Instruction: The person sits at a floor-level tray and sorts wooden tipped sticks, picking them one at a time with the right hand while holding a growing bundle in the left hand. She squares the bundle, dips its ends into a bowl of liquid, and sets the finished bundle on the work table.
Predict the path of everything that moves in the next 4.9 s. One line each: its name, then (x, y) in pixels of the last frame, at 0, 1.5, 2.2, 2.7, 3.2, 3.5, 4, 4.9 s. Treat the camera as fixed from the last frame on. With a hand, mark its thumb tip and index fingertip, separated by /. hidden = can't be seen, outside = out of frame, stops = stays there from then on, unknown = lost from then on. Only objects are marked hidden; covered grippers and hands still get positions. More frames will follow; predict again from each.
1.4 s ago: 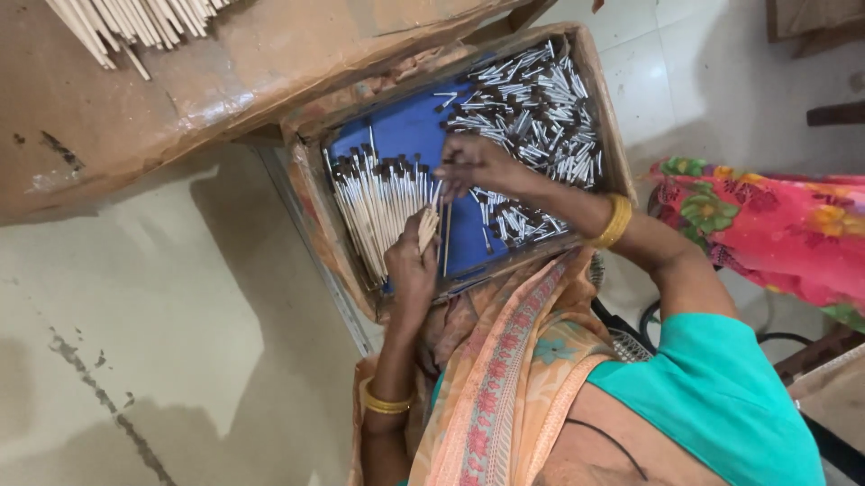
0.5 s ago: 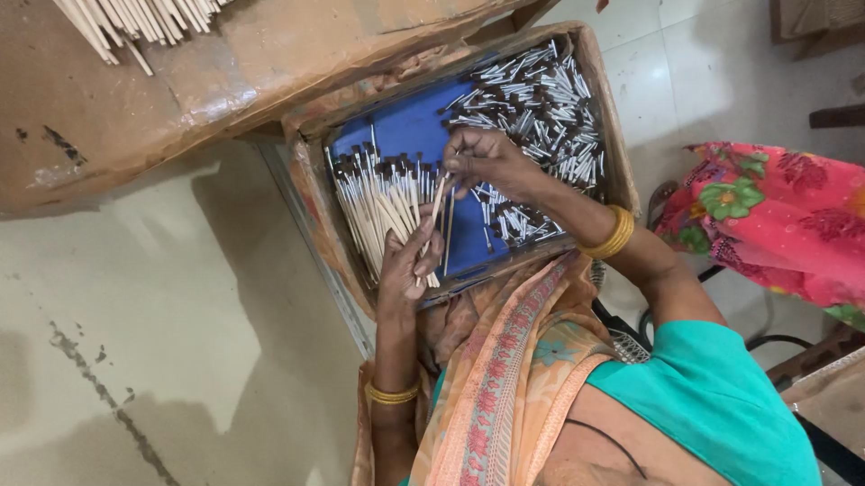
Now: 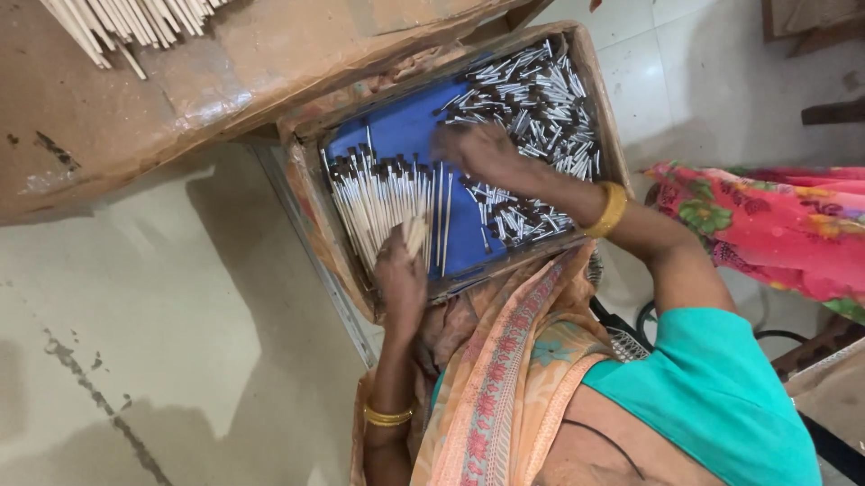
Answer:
small bundle of bare wooden sticks: (414, 236) (404, 239) (409, 236) (404, 239) (404, 241) (396, 244) (401, 232) (409, 233)
left hand: (413, 247)/(409, 226) (409, 247)/(412, 235) (431, 229)/(435, 213) (434, 228)/(438, 218) (410, 247)/(404, 228) (408, 246)/(411, 243) (424, 228)/(421, 210) (430, 226)/(439, 211)
right hand: (444, 154)/(437, 156) (450, 143)/(451, 142) (451, 163)/(449, 163) (445, 175)/(445, 174) (479, 135)/(484, 111) (471, 111)/(464, 109) (475, 119)/(467, 114) (453, 159)/(453, 163)

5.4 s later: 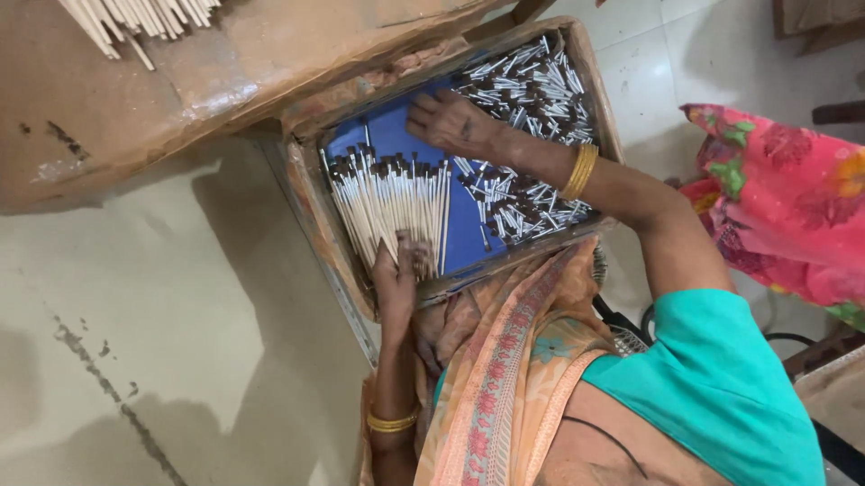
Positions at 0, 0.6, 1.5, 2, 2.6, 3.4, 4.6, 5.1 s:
small bundle of bare wooden sticks: (392, 244) (405, 234) (399, 236) (417, 229) (410, 231) (414, 233) (405, 237) (409, 239)
left hand: (405, 241)/(409, 230) (425, 228)/(430, 223) (414, 232)/(405, 213) (435, 227)/(443, 212) (416, 238)/(420, 225) (424, 226)/(432, 206) (415, 233)/(416, 212) (434, 225)/(441, 218)
right hand: (434, 125)/(416, 112) (443, 161)/(440, 162) (453, 134)/(453, 112) (458, 158)/(460, 161) (452, 162)/(449, 162) (449, 156)/(445, 160) (446, 149)/(440, 144) (444, 182)/(445, 181)

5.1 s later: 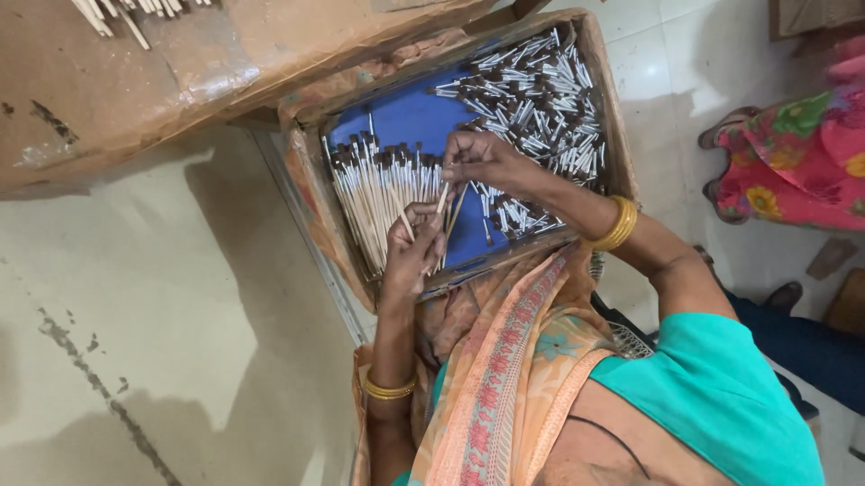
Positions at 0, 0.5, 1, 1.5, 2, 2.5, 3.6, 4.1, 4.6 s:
small bundle of bare wooden sticks: (409, 231) (393, 239) hidden hidden hidden hidden hidden hidden hidden
left hand: (435, 218)/(443, 210) (399, 239)/(401, 221) (423, 222)/(433, 204) (420, 216)/(417, 199) (430, 221)/(428, 209) (401, 208)/(395, 198) (313, 165)/(265, 145) (313, 161)/(260, 140) (349, 117)/(299, 87)
right hand: (446, 174)/(448, 173) (452, 105)/(446, 88) (450, 149)/(448, 152) (445, 174)/(440, 150) (483, 166)/(475, 142) (491, 182)/(475, 171) unknown

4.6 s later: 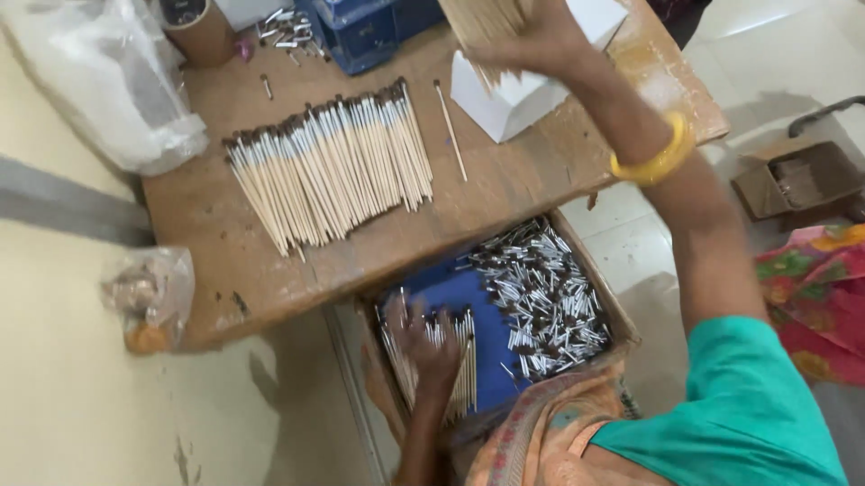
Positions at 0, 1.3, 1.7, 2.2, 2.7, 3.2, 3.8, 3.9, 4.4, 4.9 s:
thick bundle of bare wooden sticks: hidden (573, 431) (482, 365) stops
handful of bare wooden sticks: hidden hidden hidden hidden (524, 341) (542, 344) (537, 353) (540, 349) (540, 356) (537, 388)
left hand: (444, 311)/(414, 294) (591, 456)/(592, 426) (507, 376)/(500, 357) (501, 376)/(497, 366) (506, 377)/(492, 353) (501, 375)/(477, 360) (510, 372)/(497, 351) (510, 370)/(500, 350) (502, 365)/(490, 352) (503, 367)/(492, 348)

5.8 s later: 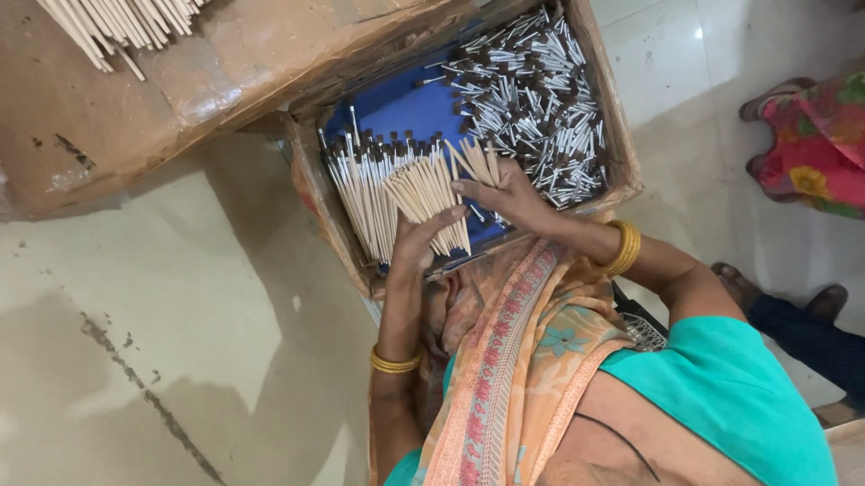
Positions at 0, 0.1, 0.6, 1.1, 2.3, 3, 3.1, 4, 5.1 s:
thick bundle of bare wooden sticks: (430, 203) (429, 203) (427, 202) (428, 202) (393, 198) (399, 194) (405, 199) (430, 205) (429, 207)
handful of bare wooden sticks: (481, 173) (486, 169) (492, 165) (489, 224) (484, 223) (504, 187) (502, 187) (479, 164) (498, 225)
left hand: (456, 209)/(439, 183) (457, 209)/(443, 182) (457, 206)/(445, 185) (449, 208)/(445, 189) (419, 188)/(407, 171) (423, 193)/(403, 174) (431, 197)/(414, 177) (460, 208)/(443, 186) (453, 207)/(444, 192)
right hand: (467, 181)/(473, 189) (467, 177)/(472, 190) (473, 169)/(469, 177) (473, 221)/(448, 204) (492, 206)/(462, 212) (480, 205)/(472, 207) (479, 194)/(472, 195) (462, 181)/(465, 183) (490, 241)/(463, 223)

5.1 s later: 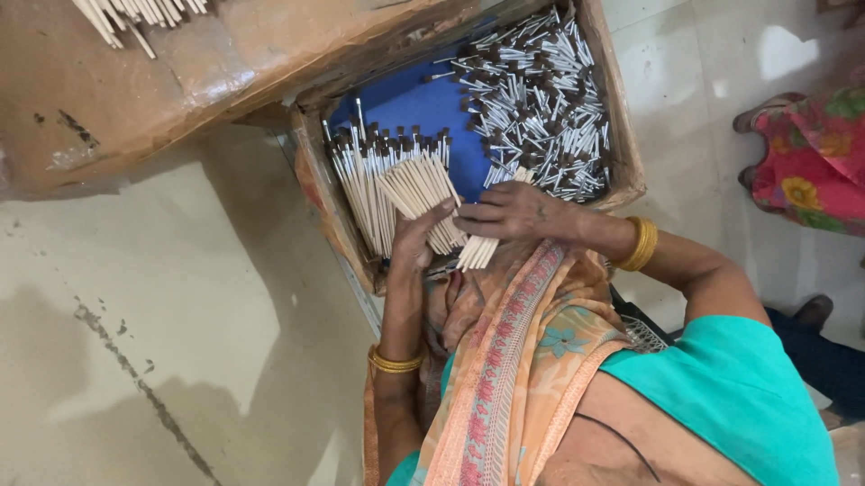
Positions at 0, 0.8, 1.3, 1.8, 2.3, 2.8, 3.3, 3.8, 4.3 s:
thick bundle of bare wooden sticks: (424, 203) (426, 208) (423, 205) (432, 211) (433, 218) (432, 217) (429, 213) (425, 212) (435, 213)
handful of bare wooden sticks: (493, 223) (507, 169) (485, 220) (482, 176) (498, 182) (490, 174) (485, 242) (483, 232) (485, 180)
right hand: (484, 239)/(458, 220) (487, 178)/(484, 177) (470, 229)/(466, 201) (466, 187)/(469, 188) (480, 197)/(484, 197) (472, 189)/(479, 194) (485, 247)/(461, 226) (490, 239)/(460, 229) (465, 193)/(469, 186)

